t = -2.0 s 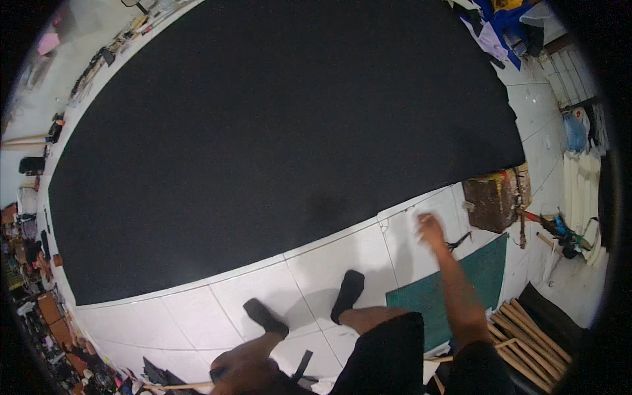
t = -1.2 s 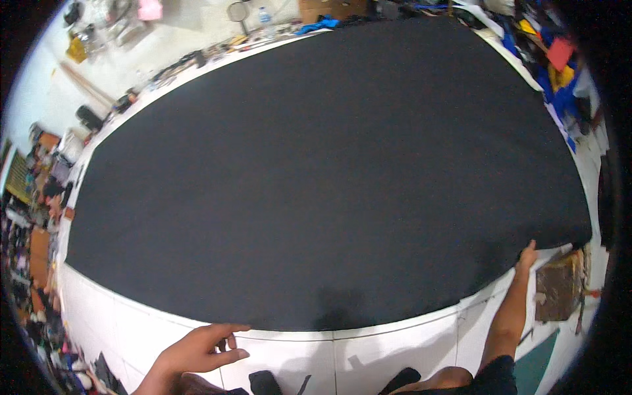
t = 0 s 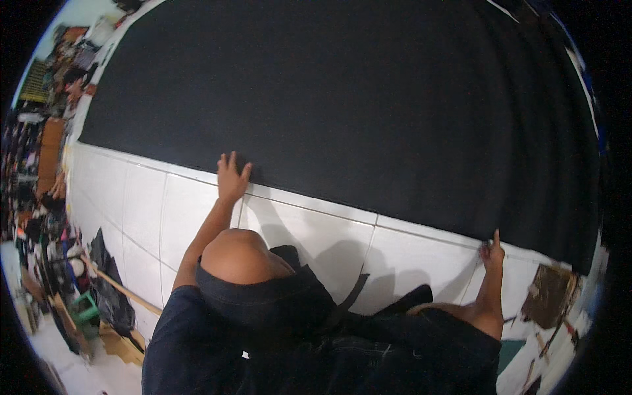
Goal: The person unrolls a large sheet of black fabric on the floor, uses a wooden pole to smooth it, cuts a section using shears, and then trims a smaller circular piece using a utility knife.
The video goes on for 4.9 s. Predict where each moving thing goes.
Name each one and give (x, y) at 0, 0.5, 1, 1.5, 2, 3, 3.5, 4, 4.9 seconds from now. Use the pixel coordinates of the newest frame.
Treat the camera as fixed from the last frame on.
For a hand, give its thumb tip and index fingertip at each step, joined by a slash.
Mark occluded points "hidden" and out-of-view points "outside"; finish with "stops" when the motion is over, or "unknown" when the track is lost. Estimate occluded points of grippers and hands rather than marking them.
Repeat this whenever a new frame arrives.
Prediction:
large black fabric sheet: (341, 94) (303, 77) (309, 78) (415, 111) (432, 102) (228, 89) stops
long tan pole: (126, 292) (126, 292) (126, 292) hidden hidden (125, 304) (129, 296) (132, 253) (248, 57)
left hand: (248, 167)/(230, 154) (251, 169)/(228, 157) (239, 167)/(217, 160) (246, 178)/(246, 168) (230, 168)/(215, 160) (190, 314)/(178, 327) (183, 314)/(185, 319) (264, 245)/(262, 237) (238, 152)/(216, 142)
right hand: (500, 229)/(492, 240) (503, 233)/(502, 232) (506, 222)/(501, 216) (488, 248)/(489, 244) (463, 229)/(480, 218) (424, 83)/(431, 78) (519, 78)/(523, 73) (207, 261)/(197, 240) (379, 161)/(387, 143)

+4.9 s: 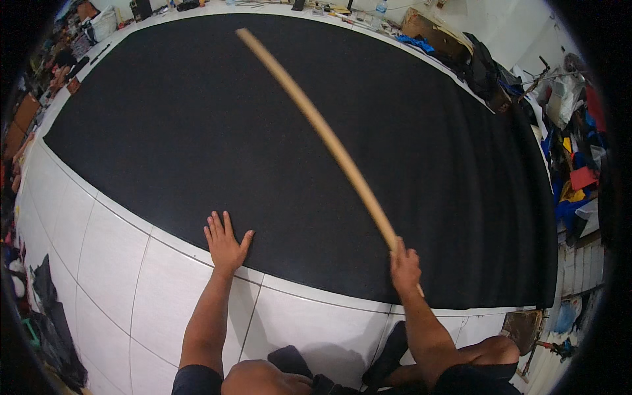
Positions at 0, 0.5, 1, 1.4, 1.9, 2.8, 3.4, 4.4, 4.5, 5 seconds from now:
long tan pole: (333, 143) (440, 171) (160, 154) (96, 183) (94, 102) (105, 89) (239, 65) (415, 201) (405, 214) (258, 370)
left hand: (250, 232)/(223, 213) (247, 257)/(221, 240) (151, 228)/(144, 228) (147, 233)/(133, 237) (160, 239)/(143, 243) (164, 249)/(144, 249) (156, 245)/(138, 246) (138, 231)/(126, 232) (143, 228)/(135, 233) (176, 308)/(177, 305)
right hand: (393, 255)/(401, 239) (432, 248)/(443, 239) (278, 229)/(275, 208) (242, 257)/(239, 235) (148, 130)/(152, 116) (145, 104)/(149, 92) (295, 147)/(309, 132) (398, 266)/(410, 261) (364, 276)/(381, 263) (263, 354)/(259, 343)

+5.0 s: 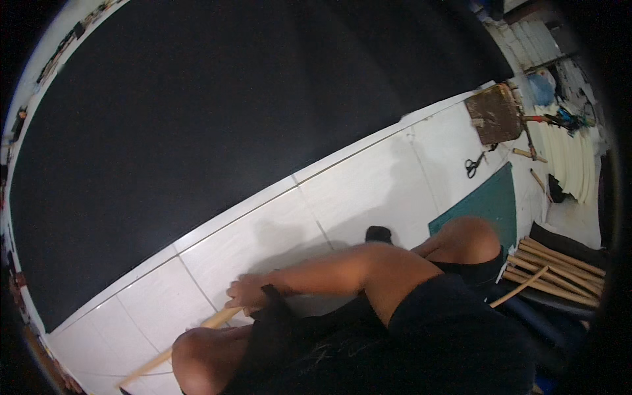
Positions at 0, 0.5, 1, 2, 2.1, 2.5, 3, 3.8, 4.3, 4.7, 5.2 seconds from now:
large black fabric sheet: (217, 89) (217, 89) (233, 97) (222, 117) (222, 116) (222, 113) (208, 118) (191, 135) (192, 136) (196, 138) (203, 132)
long tan pole: (193, 337) (165, 385) stops
black-handled shears: (475, 165) (475, 165) (475, 161) (469, 186) (470, 186) (465, 194) hidden hidden hidden hidden hidden
left hand: (175, 325)/(178, 321) (162, 313)/(155, 315) (235, 207)/(231, 186) (217, 191)/(219, 182) (215, 193)/(216, 184) (214, 174)/(211, 171) (207, 192)/(204, 185) (142, 223)/(140, 215) (151, 227)/(149, 222) (179, 219)/(178, 212) (192, 211)/(192, 207)
right hand: (240, 307)/(230, 300) (434, 114)/(436, 108) (454, 163)/(464, 156) (459, 186)/(463, 198) (459, 186)/(462, 198) (456, 199)/(463, 198) (302, 145)/(289, 127) (369, 114)/(358, 95) (378, 112)/(370, 102) (373, 108)/(373, 101) (373, 117)/(371, 109)

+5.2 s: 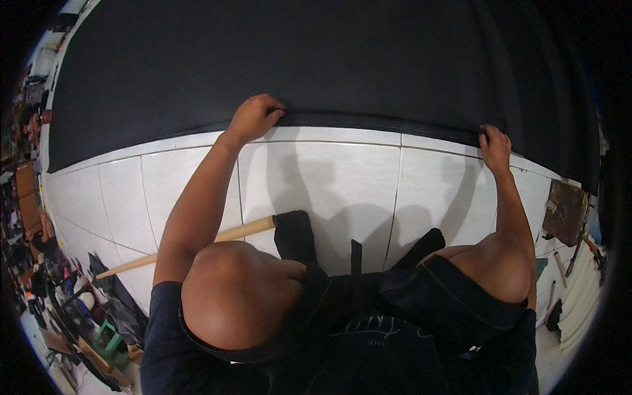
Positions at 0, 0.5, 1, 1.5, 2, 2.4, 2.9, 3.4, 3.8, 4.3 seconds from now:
large black fabric sheet: (316, 49) (336, 49) (344, 36) outside outside (288, 21) (285, 49) (324, 40) (286, 41) (294, 30)
black-handled shears: hidden (489, 249) (505, 248) (498, 246) (508, 245) (506, 240) (504, 234) (520, 252) (393, 88) (328, 186)
left hand: (278, 111)/(279, 107) (282, 109)/(281, 107) (275, 111)/(273, 110) (270, 116)/(270, 115) (282, 119)/(284, 116) (281, 109)/(282, 108) (279, 101)/(279, 99) (281, 114)/(284, 111) (280, 96)/(284, 92) (278, 86)/(283, 80)
right hand: (483, 135)/(484, 127) (510, 217)/(518, 216) (498, 240)/(502, 246) (484, 238)/(485, 246) (486, 236)/(486, 243) (489, 243)/(490, 248) (489, 260)/(489, 264) (505, 265)/(504, 272) (387, 128)/(389, 134) (311, 211)/(323, 217)

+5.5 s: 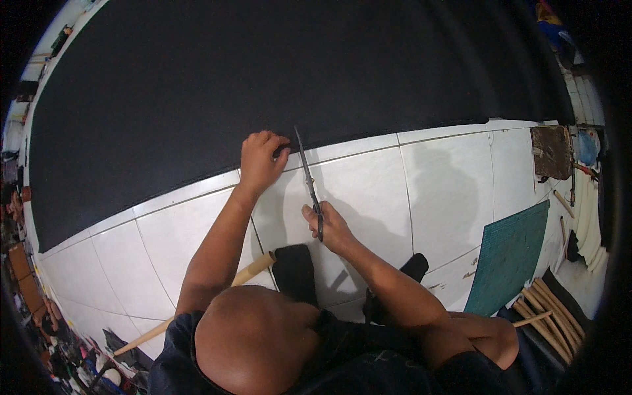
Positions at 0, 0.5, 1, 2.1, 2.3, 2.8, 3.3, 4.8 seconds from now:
large black fabric sheet: (272, 69) (271, 49) (263, 44) (268, 47) (266, 50) stops

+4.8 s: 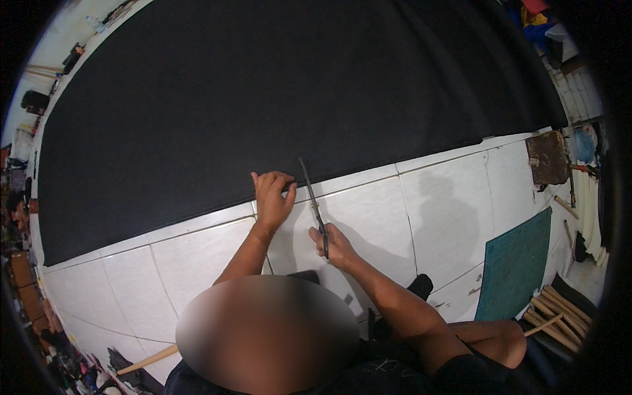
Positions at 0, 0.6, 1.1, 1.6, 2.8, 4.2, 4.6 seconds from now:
large black fabric sheet: (272, 89) (272, 88) (274, 83) (276, 88) (276, 92) (278, 89) (290, 74)
left hand: (293, 186)/(292, 181) (292, 185)/(292, 181) (295, 187)/(295, 182) (288, 184)/(289, 181) (301, 209)/(298, 186) (297, 202)/(293, 189) (296, 188)/(297, 181)

